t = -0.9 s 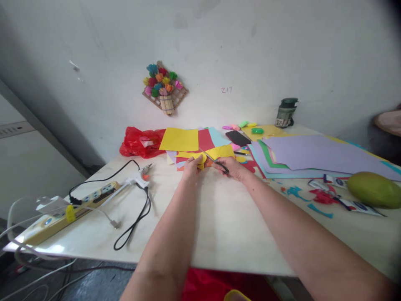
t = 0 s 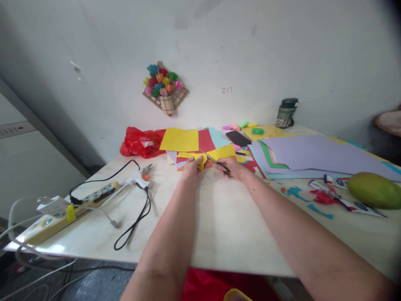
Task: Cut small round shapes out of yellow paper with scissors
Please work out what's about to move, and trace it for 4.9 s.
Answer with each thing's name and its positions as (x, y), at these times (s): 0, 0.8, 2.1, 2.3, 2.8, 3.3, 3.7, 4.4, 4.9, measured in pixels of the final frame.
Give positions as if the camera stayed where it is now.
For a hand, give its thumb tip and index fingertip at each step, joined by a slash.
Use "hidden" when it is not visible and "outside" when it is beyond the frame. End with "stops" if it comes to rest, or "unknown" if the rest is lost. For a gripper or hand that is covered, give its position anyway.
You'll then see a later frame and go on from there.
small yellow paper piece: (202, 160) (201, 160) (200, 159) (200, 159) (199, 159) (198, 158) (198, 157) (201, 150) (199, 154)

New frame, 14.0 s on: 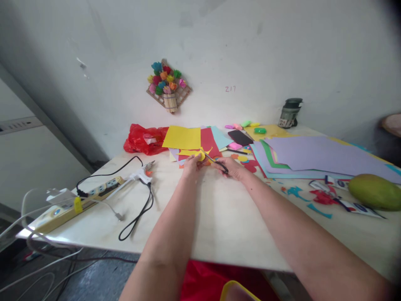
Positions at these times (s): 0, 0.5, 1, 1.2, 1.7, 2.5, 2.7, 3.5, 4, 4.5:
right hand: (210, 167)/(216, 168) (210, 167)/(216, 168) (210, 166)/(216, 168) (209, 165)/(216, 167) (209, 166)/(217, 167) (209, 167)/(217, 168) (209, 167)/(217, 168) (215, 166)/(222, 168) (216, 165)/(221, 169) (218, 164)/(223, 168)

